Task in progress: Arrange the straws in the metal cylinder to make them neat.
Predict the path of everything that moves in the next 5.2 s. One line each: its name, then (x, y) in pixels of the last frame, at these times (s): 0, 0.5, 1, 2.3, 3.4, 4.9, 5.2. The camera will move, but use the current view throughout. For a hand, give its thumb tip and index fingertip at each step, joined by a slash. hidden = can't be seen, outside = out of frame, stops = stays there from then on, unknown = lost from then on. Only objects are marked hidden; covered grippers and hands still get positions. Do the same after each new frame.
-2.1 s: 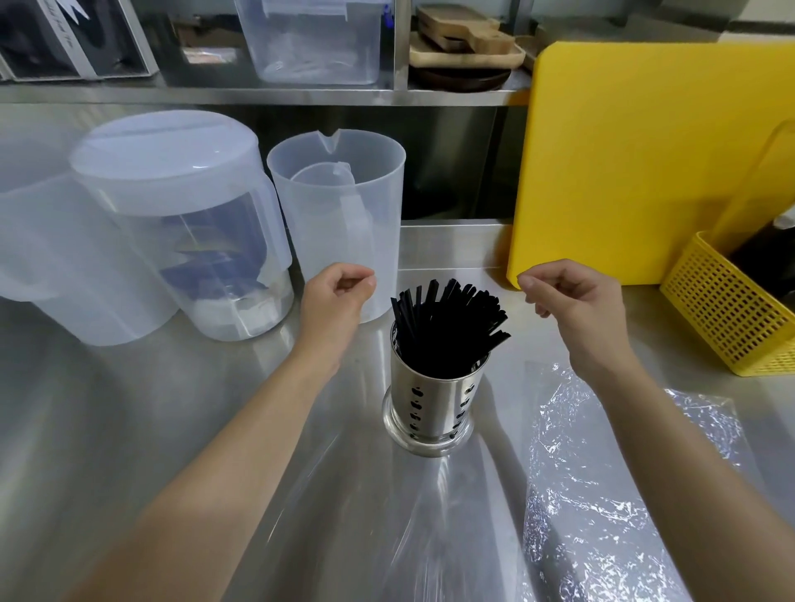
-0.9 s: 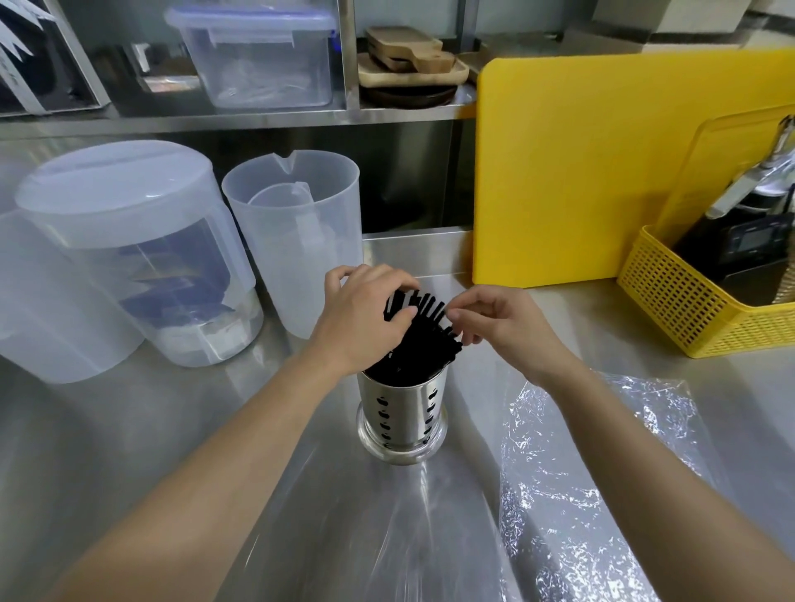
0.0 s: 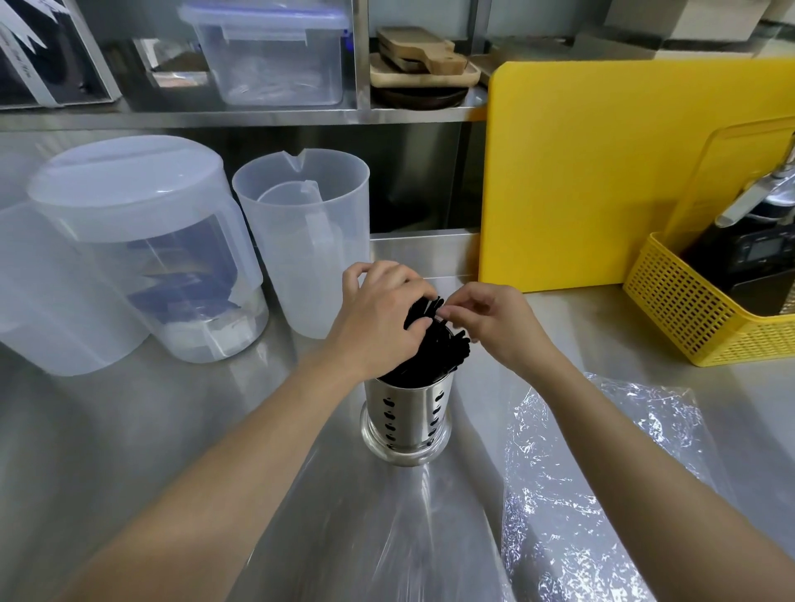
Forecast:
bunch of black straws: (430, 348) (411, 342) (411, 342) (411, 342) (411, 342) (428, 350) (449, 348)
single black straw: hidden (421, 249) (453, 250) hidden hidden hidden hidden
left hand: (429, 314)/(434, 296) (440, 244)/(441, 249) (381, 241)/(385, 261) (393, 266)/(396, 268) (368, 202)/(365, 197) (430, 325)/(438, 312) (479, 348)/(479, 322)
right hand: (436, 310)/(442, 316) (469, 234)/(463, 214) (478, 253)/(473, 241) (414, 269)/(418, 273) (445, 262)/(407, 230) (417, 316)/(415, 302) (495, 319)/(499, 274)

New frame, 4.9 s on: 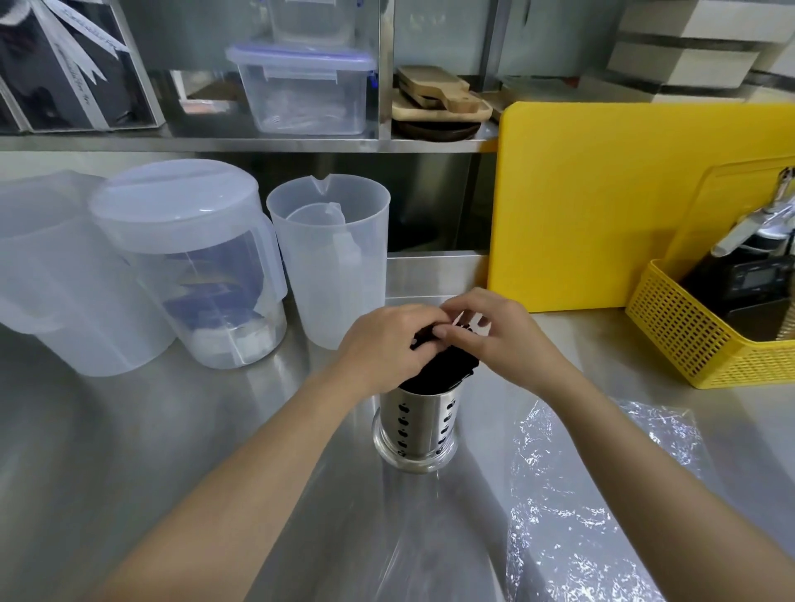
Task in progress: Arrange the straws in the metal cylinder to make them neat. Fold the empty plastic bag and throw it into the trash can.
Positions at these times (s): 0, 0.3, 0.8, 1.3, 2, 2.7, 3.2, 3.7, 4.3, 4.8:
bunch of black straws: (441, 361) (462, 358) (424, 350) stops
clear plastic bag: (594, 515) (594, 515) (594, 515) (591, 545) (582, 545) outside (564, 593) (589, 572) (562, 589) outside
left hand: (445, 337)/(452, 326) (492, 356)/(492, 334) (589, 549)/(584, 480) (550, 514)/(536, 500) (512, 487)/(516, 506) (483, 530)/(519, 552) (504, 514)/(523, 488) (500, 459)/(495, 442) outside outside
right hand: (434, 328)/(431, 316) (506, 333)/(509, 293) (640, 524)/(658, 464) (702, 554)/(702, 554) (711, 577)/(718, 588) outside (754, 584)/(752, 552) outside outside outside

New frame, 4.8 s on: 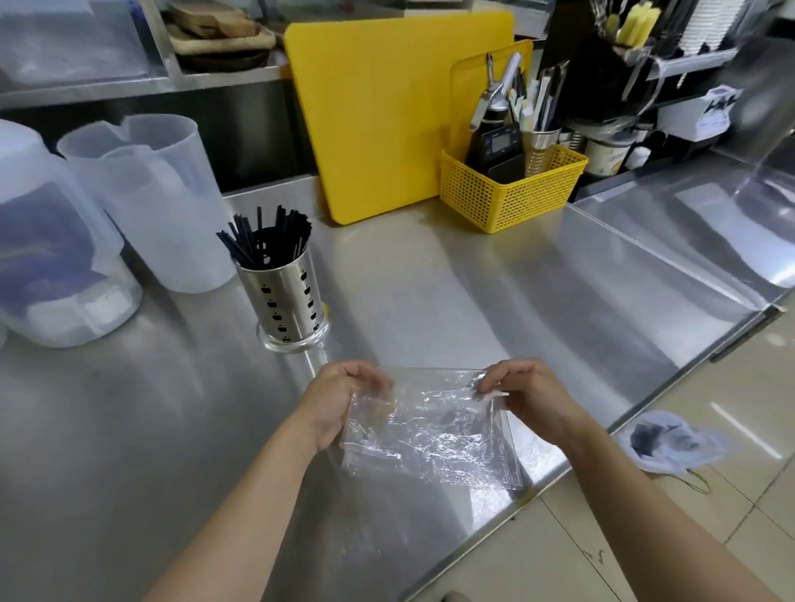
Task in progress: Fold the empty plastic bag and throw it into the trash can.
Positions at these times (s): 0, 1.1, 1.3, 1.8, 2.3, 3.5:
clear plastic bag: (429, 427) (701, 326) (753, 329) outside outside (640, 446)
left hand: (374, 391)/(390, 386) (647, 322)/(638, 313) (700, 317)/(696, 307) outside/(794, 299) (783, 347)/(774, 322) (638, 456)/(629, 446)
right hand: (491, 393)/(479, 390) (730, 318)/(736, 324) (784, 326)/(784, 331) outside outside (648, 448)/(641, 439)

